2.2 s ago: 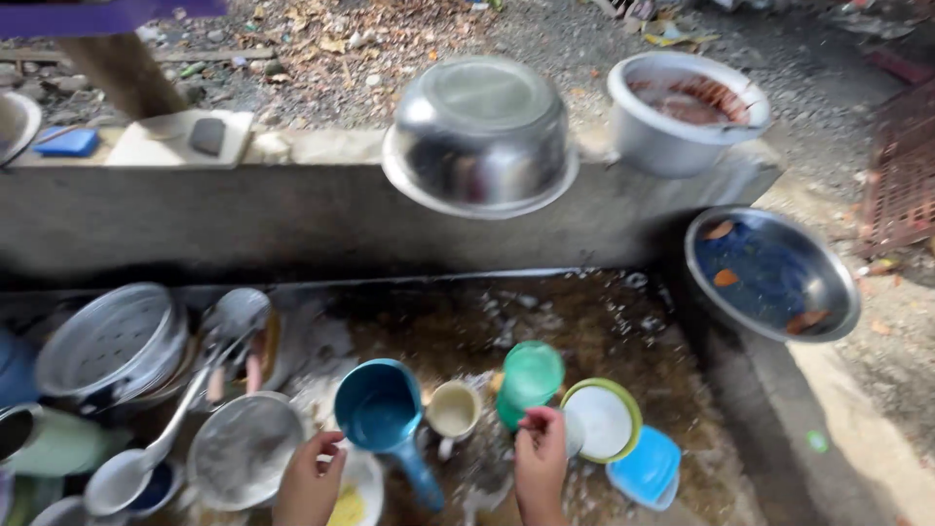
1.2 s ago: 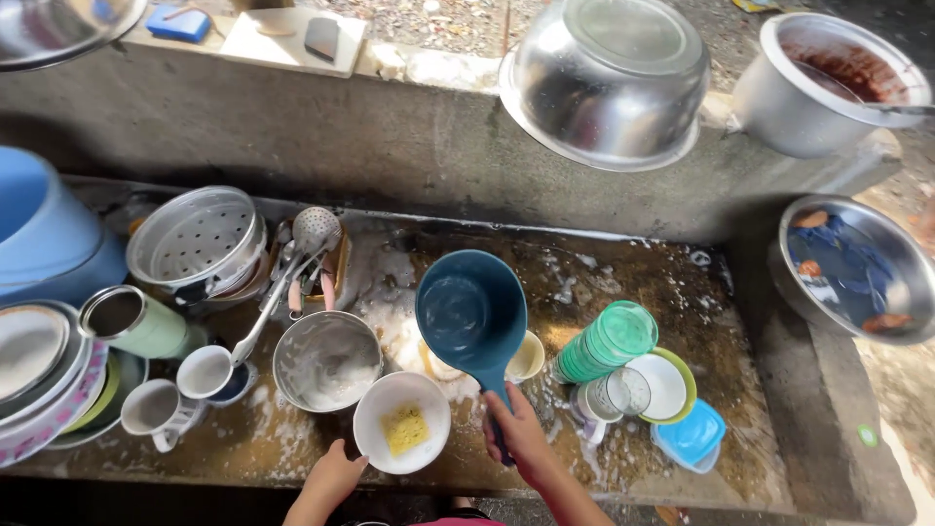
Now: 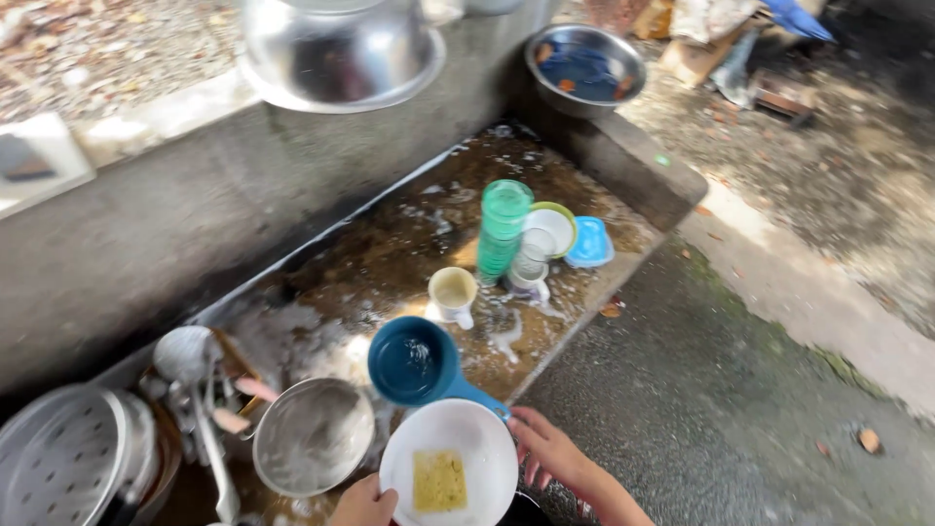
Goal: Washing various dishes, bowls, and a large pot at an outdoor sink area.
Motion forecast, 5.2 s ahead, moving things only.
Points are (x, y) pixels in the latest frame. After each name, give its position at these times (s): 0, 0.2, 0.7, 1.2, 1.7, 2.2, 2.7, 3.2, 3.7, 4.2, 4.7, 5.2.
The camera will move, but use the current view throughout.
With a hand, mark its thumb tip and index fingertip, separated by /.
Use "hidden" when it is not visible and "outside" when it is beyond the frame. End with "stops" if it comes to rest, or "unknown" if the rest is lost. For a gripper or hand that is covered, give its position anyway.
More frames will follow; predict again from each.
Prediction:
blue plastic water dipper: (415, 364) (415, 364) (415, 364) (415, 364) (415, 364) (415, 364) (414, 336) (529, 390) outside outside stops
white plastic tub with yellow sponge: (449, 466) (500, 425) (668, 291) (724, 171) (722, 158) (703, 156) stops
left hand: (393, 485)/(393, 474) (443, 439)/(449, 428) (623, 283)/(619, 276) (694, 214)/(682, 190) (660, 218)/(656, 204) (529, 339)/(535, 338) (434, 429)/(442, 427) (454, 451)/(463, 443) (576, 503)/(580, 496) (530, 489)/(525, 495) (521, 486)/(517, 494) (521, 491)/(525, 495)
right hand: (513, 423)/(515, 408) (564, 427)/(558, 392) (704, 327)/(686, 315) (723, 209)/(710, 206) (716, 191)/(703, 199) (605, 280)/(603, 288) (448, 380)/(452, 379) (562, 479)/(567, 468) outside outside outside outside

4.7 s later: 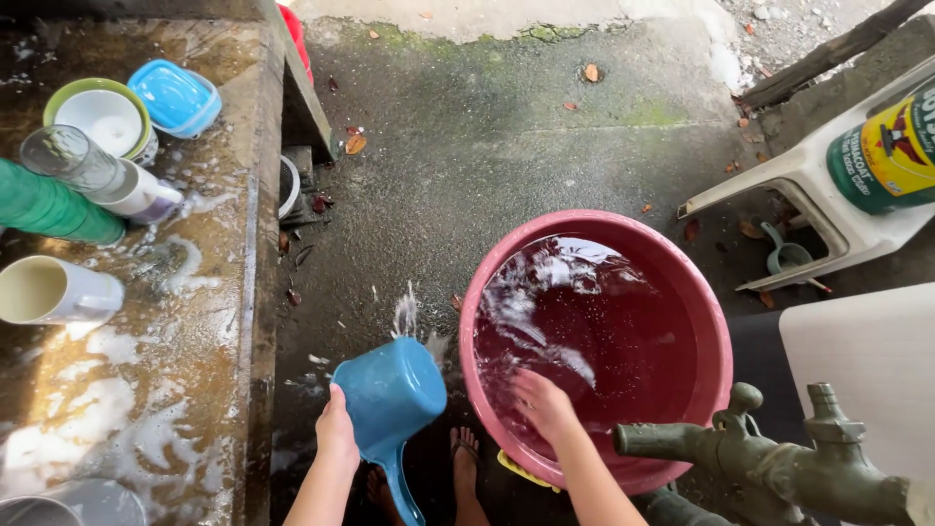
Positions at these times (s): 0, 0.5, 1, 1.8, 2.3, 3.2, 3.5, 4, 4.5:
blue plastic water dipper: (389, 396) (386, 397) (529, 349) (516, 396) outside outside outside outside outside
small aluminium pot: (70, 506) (70, 506) (70, 506) (70, 506) (70, 506) (159, 416) (184, 416) (114, 467) (177, 464)
left hand: (332, 385)/(349, 389) (335, 390)/(352, 384) (331, 403)/(348, 404) outside outside (74, 420)/(88, 411) (38, 472)/(61, 464) (169, 499)/(171, 479) (203, 511)/(211, 510)
right hand: (531, 377)/(516, 375) (442, 430)/(444, 418) (544, 410)/(555, 400) (535, 412)/(553, 419) (386, 495)/(400, 493) (166, 523)/(189, 501) (202, 480)/(224, 470) outside/(279, 522) outside/(280, 518)

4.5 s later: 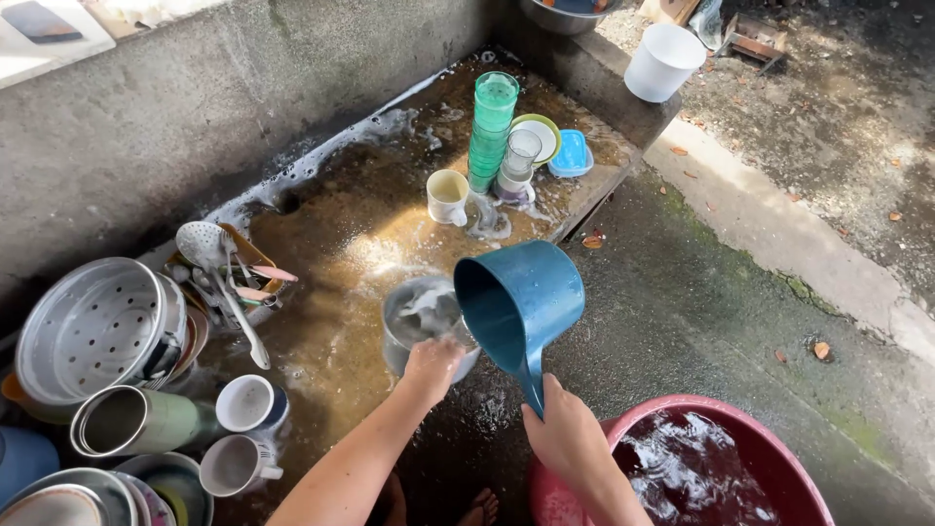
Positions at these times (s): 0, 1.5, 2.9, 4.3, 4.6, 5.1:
blue plastic water dipper: (519, 304) (656, 524) (643, 405) (635, 374) (644, 329) (694, 520)
small aluminium pot: (428, 324) (486, 354) (509, 370) (527, 353) (531, 341) (511, 354)
left hand: (445, 359)/(445, 363) (468, 368)/(492, 371) (522, 418)/(540, 410) (521, 386)/(542, 382) (513, 371)/(538, 367) (489, 382)/(503, 380)
right hand: (527, 403)/(545, 395) outside (612, 496)/(630, 496) (616, 469)/(644, 449) (609, 433)/(636, 413) (640, 476)/(662, 490)

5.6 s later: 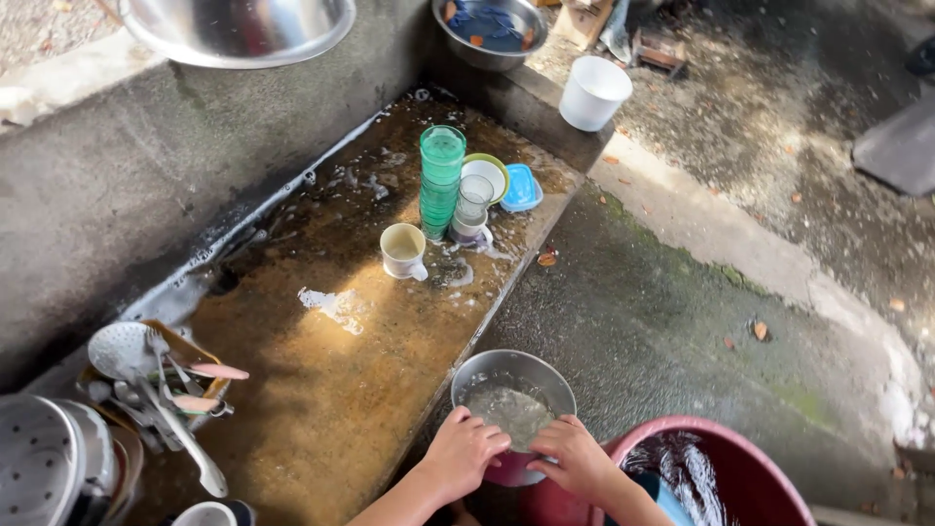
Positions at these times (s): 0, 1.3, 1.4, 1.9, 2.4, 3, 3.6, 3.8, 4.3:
small aluminium pot: (513, 412) (395, 299) (395, 296) (296, 431) outside outside outside outside outside
left hand: (493, 458)/(501, 449) (379, 401)/(351, 387) (363, 416)/(333, 406) outside outside outside outside outside outside
right hand: (534, 468)/(535, 451) (438, 260)/(425, 266) (440, 275)/(426, 281) (347, 389)/(329, 405) outside outside outside outside outside

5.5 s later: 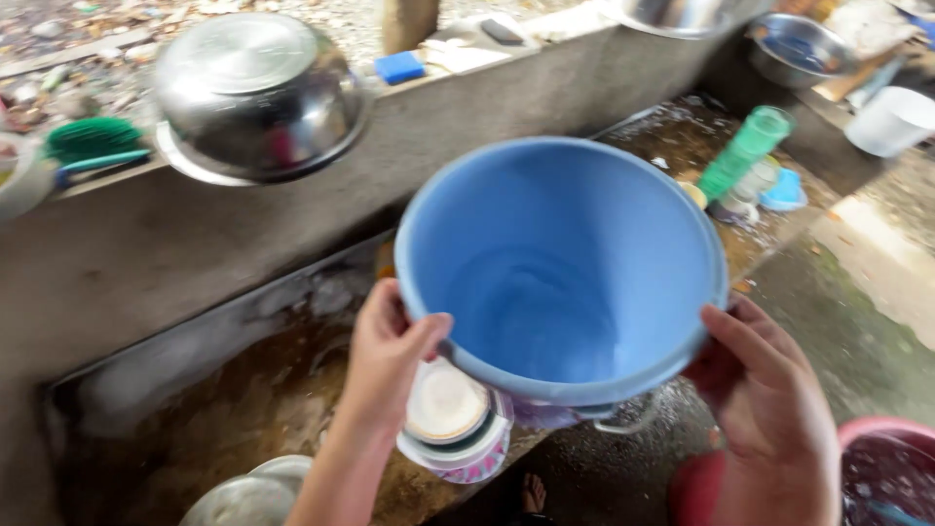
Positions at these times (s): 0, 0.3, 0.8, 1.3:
light blue bucket with wire handle: (561, 278) (724, 390) (700, 448) (646, 422)
left hand: (442, 319)/(425, 297) (613, 387)/(606, 381) (623, 459)/(623, 449) (569, 446)/(574, 453)
right hand: (712, 312)/(688, 296) (854, 428)/(834, 422) (756, 457)/(751, 464) (676, 394)/(671, 401)

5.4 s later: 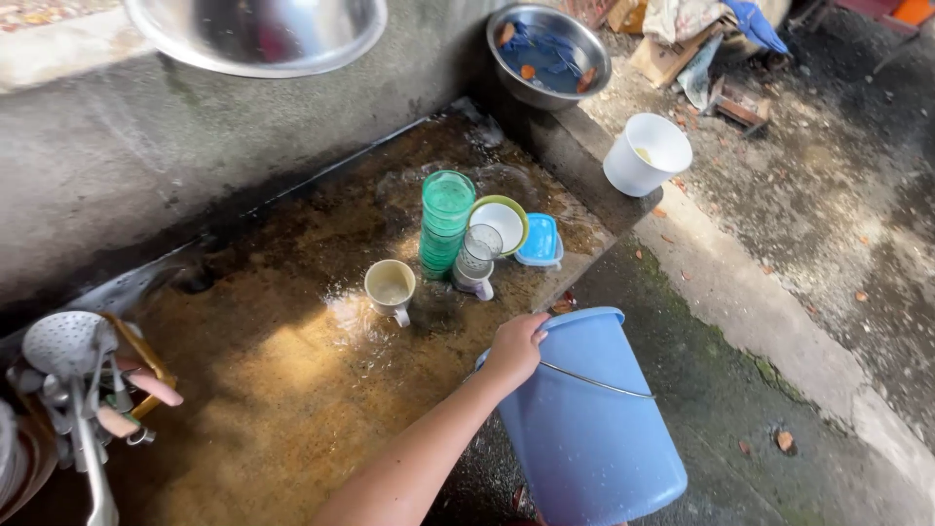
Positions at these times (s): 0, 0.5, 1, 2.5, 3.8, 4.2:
light blue bucket with wire handle: (584, 419) (483, 421) outside outside hidden outside
left hand: (543, 330)/(547, 316) (393, 382)/(395, 364) outside outside unknown

